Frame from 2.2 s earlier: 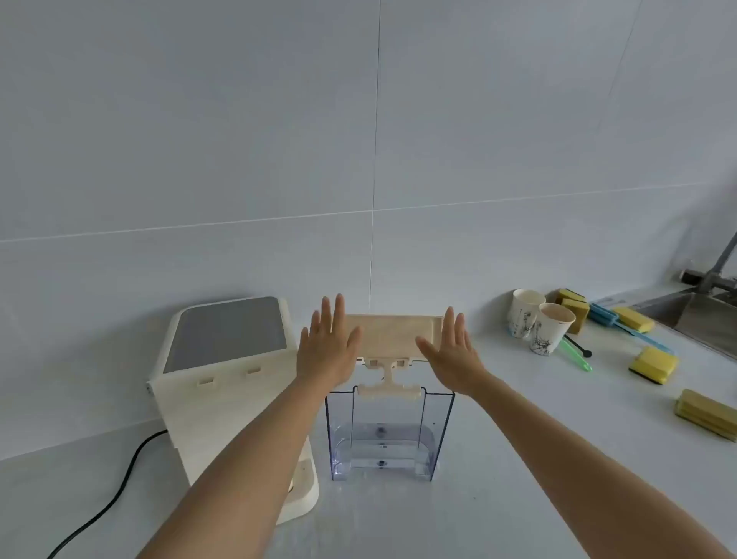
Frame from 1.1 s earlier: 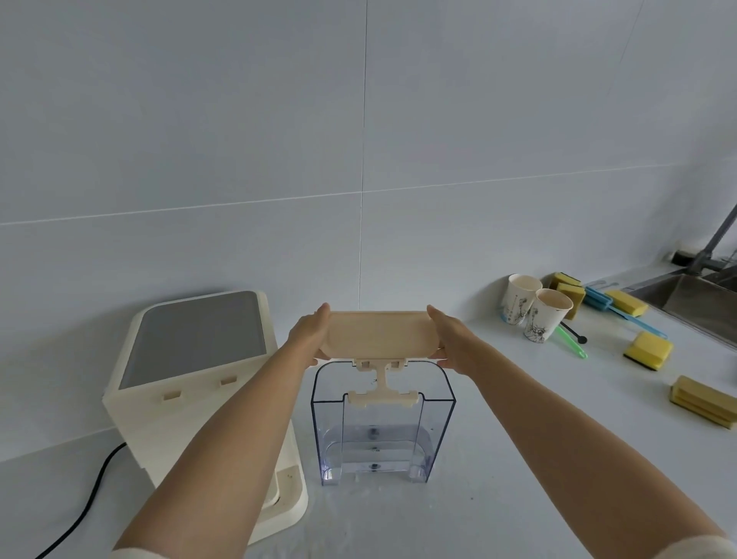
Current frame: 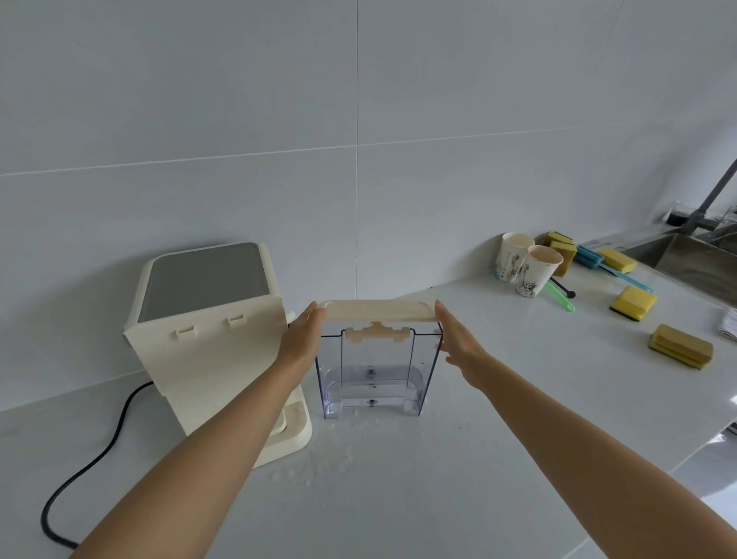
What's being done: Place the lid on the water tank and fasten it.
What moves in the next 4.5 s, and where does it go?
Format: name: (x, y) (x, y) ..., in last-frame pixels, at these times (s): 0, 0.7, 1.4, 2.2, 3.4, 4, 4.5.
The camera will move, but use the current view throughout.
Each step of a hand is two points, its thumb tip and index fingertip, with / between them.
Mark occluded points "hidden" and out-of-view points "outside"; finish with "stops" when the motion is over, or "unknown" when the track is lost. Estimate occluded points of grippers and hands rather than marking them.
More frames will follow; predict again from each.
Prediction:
beige tank lid: (378, 311) (376, 319) (373, 318) (375, 321) (375, 321) (373, 330) (373, 333)
clear plastic water tank: (375, 371) (375, 371) (377, 372) (379, 382) (371, 408) (370, 413) (369, 396)
left hand: (321, 308)/(317, 315) (323, 325)/(327, 319) (343, 320)/(323, 351) (345, 308)/(339, 322) (400, 340)/(358, 324) (405, 363)/(357, 334) (380, 372)/(366, 326)
right hand: (437, 303)/(435, 303) (439, 315)/(430, 314) (407, 300)/(415, 292) (401, 329)/(420, 335) (364, 297)/(373, 275) (359, 306)/(349, 290) (366, 309)/(368, 296)

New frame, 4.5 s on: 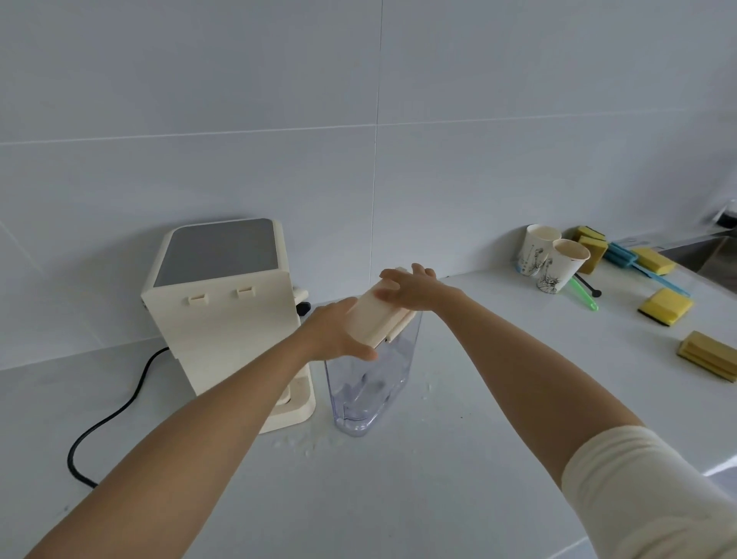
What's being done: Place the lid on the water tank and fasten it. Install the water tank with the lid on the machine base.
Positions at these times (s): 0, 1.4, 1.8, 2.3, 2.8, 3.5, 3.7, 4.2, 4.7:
beige tank lid: (377, 315) (385, 300) (386, 301) (389, 300) (372, 264) (245, 241) (225, 245) (216, 264) (223, 283)
clear plastic water tank: (371, 377) (380, 357) (380, 357) (382, 356) (370, 338) (256, 326) (240, 326) (229, 342) (233, 357)
left hand: (379, 353)/(370, 307) (361, 346)/(334, 296) (365, 353)/(341, 313) (363, 352)/(345, 315) (347, 331)/(330, 299) (224, 329)/(208, 293) (206, 330)/(190, 295) (191, 345)/(182, 315) (197, 360)/(187, 320)
right hand: (371, 291)/(377, 278) (407, 348)/(439, 295) (398, 353)/(425, 317) (406, 353)/(424, 315) (399, 328)/(413, 297) (287, 307)/(290, 279) (268, 307)/(273, 278) (250, 326)/(260, 288) (254, 341)/(264, 300)

